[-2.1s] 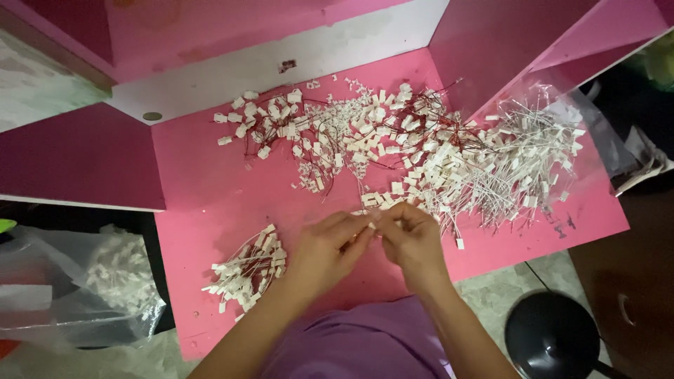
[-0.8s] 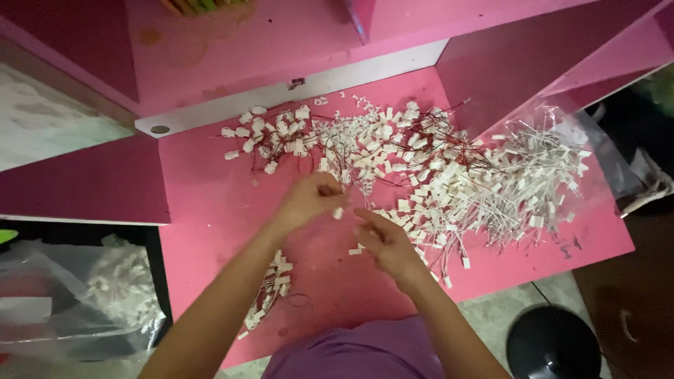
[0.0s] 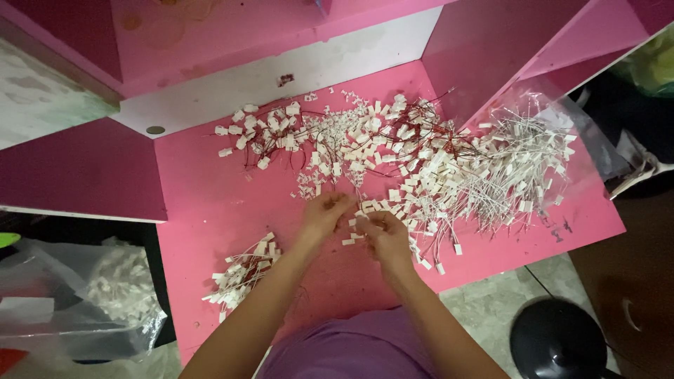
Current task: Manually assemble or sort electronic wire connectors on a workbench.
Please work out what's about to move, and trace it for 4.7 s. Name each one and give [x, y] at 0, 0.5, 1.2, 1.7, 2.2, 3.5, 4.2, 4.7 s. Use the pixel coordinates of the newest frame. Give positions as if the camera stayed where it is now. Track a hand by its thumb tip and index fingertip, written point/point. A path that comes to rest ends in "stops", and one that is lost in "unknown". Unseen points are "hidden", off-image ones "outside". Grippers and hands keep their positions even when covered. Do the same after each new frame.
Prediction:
red and black wire with white plug: [348, 214] [346, 226] [367, 218] [348, 255] [350, 260] [338, 268] [333, 279] [361, 239]
left hand: [351, 200]/[350, 205] [346, 193]/[357, 193] [365, 217]/[373, 211] [372, 229]/[375, 236] [374, 228]/[376, 235] [361, 246]/[359, 253] [358, 240]/[357, 247] [364, 243]/[366, 247]
right hand: [360, 221]/[363, 220] [352, 246]/[350, 239] [393, 215]/[388, 206] [389, 220]/[384, 214] [391, 213]/[384, 212] [389, 231]/[376, 219] [389, 229]/[383, 222] [385, 226]/[370, 228]

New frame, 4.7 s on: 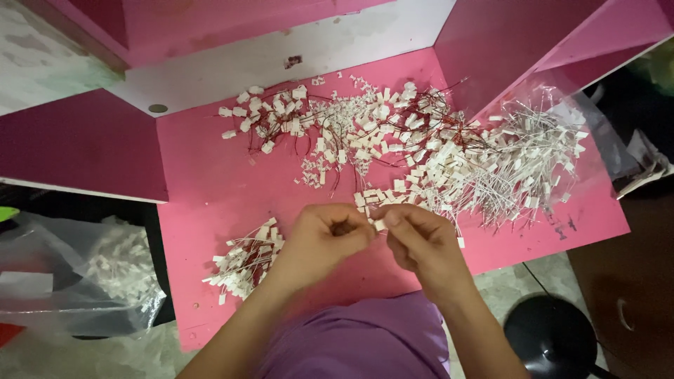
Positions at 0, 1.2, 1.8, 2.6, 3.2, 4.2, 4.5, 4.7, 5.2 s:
red and black wire with white plug: [366, 228] [369, 228] [352, 240] [341, 247] [373, 224] [375, 242] [353, 257] [359, 258] [377, 260]
left hand: [369, 233]/[371, 237] [363, 228]/[362, 233] [327, 226]/[329, 221] [344, 213]/[352, 208] [364, 218]/[371, 205] [373, 252]/[374, 236] [329, 210]/[326, 208] [325, 203]/[327, 196] [369, 199]/[368, 189]
right hand: [392, 216]/[375, 218] [388, 219]/[377, 216] [389, 224]/[379, 226] [361, 218]/[353, 224] [385, 216]/[377, 211] [387, 234]/[385, 234] [387, 241]/[382, 248] [391, 235]/[383, 241] [405, 235]/[399, 243]

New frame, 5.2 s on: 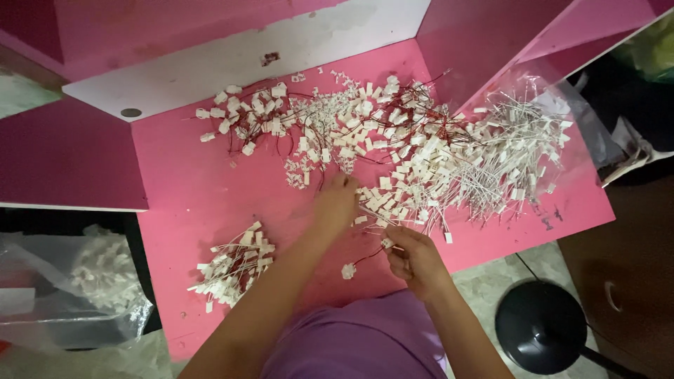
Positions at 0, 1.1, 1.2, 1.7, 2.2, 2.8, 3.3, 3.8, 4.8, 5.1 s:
red and black wire with white plug: [366, 257] [409, 270] [406, 272] [394, 280] [375, 285] [371, 300] [379, 267] [395, 241] [391, 241] [384, 236]
white wire pair with connector: [375, 216] [395, 224] [396, 226] [372, 222] [369, 230] [360, 239] [386, 231] [361, 236] [367, 246] [379, 229]
left hand: [358, 196]/[356, 185] [375, 218]/[370, 200] [374, 218]/[373, 202] [360, 214]/[371, 220] [366, 238]/[373, 237] [357, 215]/[374, 213] [378, 235]/[384, 234] [379, 252]/[377, 243] [379, 243]/[378, 237] [366, 243]/[377, 222]
right hand: [393, 231]/[387, 239] [408, 248]/[417, 238] [406, 249]/[418, 242] [406, 239]/[404, 250] [380, 245]/[375, 247] [371, 267]/[366, 263] [408, 225]/[404, 214] [429, 225]/[413, 223] [406, 228]/[391, 222] [408, 225]/[397, 219]

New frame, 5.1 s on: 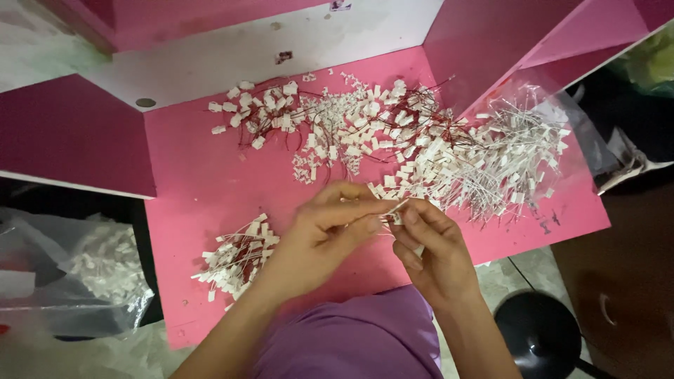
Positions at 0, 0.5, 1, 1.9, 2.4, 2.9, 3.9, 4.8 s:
red and black wire with white plug: [392, 222] [390, 228] [380, 229] [353, 252] [354, 255] [349, 218] [361, 222] [366, 224]
white wire pair with connector: [388, 215] [368, 228] [362, 226] [353, 247] [354, 249] [346, 220] [366, 228] [367, 226]
left hand: [375, 226]/[387, 206] [370, 240]/[370, 230] [368, 236]/[367, 226] [324, 206]/[321, 201] [306, 189]/[300, 187] [342, 207]/[347, 196] [364, 229]/[368, 209] [361, 234]/[364, 216]
right hand: [413, 214]/[403, 208] [413, 219]/[399, 213] [401, 225]/[388, 220] [381, 244]/[374, 243] [372, 238]/[365, 239] [356, 206]/[347, 212] [383, 210]/[379, 211] [380, 210]/[376, 212]

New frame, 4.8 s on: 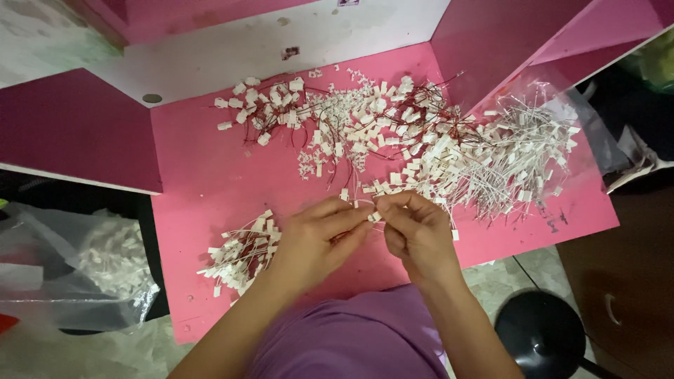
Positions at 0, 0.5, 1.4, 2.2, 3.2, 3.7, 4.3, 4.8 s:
red and black wire with white plug: [371, 218] [370, 219] [252, 225] hidden hidden hidden hidden hidden
white wire pair with connector: [372, 220] [371, 221] [255, 221] hidden hidden hidden hidden hidden
red and black wire with white plug: hidden hidden hidden [358, 191] [358, 245] [378, 215] [380, 212] [375, 208]
white wire pair with connector: hidden hidden [384, 225] [362, 202] [394, 217] [396, 222] [385, 211] [381, 210]
left hand: [366, 228]/[368, 209] [364, 229]/[368, 209] [259, 222]/[257, 213] [354, 203]/[353, 204] [380, 222]/[388, 229] [381, 223]/[381, 207] [372, 218]/[373, 212] [367, 216]/[368, 212]
right hand: [385, 204]/[381, 206] [379, 204]/[377, 207] [397, 233]/[395, 234] [359, 207]/[352, 207] [406, 191]/[395, 192] [409, 191]/[403, 197] [407, 197]/[395, 198] [396, 200]/[387, 200]

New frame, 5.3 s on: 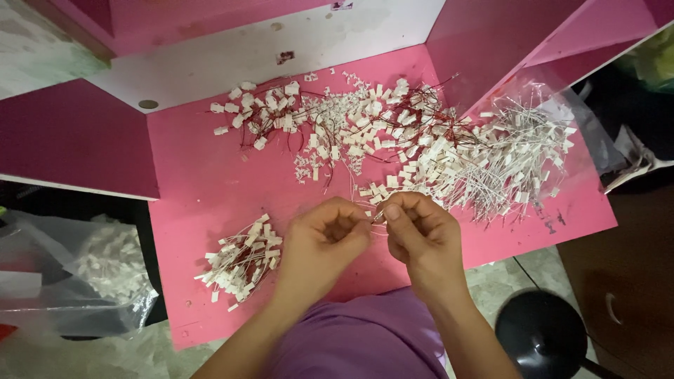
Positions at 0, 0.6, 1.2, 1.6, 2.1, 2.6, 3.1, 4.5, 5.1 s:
red and black wire with white plug: [373, 219] [358, 224] [369, 239] [352, 253] [373, 243] [371, 240] [364, 237] [354, 244] [365, 254]
white wire pair with connector: [378, 221] [379, 216] [385, 229] [379, 232] [384, 233] [380, 231] [367, 234] [368, 226] [381, 231]
left hand: [365, 228]/[366, 225] [349, 232]/[351, 232] [359, 246]/[356, 252] [365, 240]/[367, 244] [364, 251]/[362, 256] [363, 249]/[358, 254] [372, 237]/[361, 247] [360, 214]/[360, 208] [369, 214]/[373, 201]
right hand: [393, 209]/[385, 211] [404, 217]/[388, 200] [400, 232]/[383, 219] [394, 236]/[374, 221] [404, 224]/[390, 211] [389, 227]/[377, 214] [373, 233]/[366, 219] [371, 214]/[362, 215] [384, 217]/[372, 217]

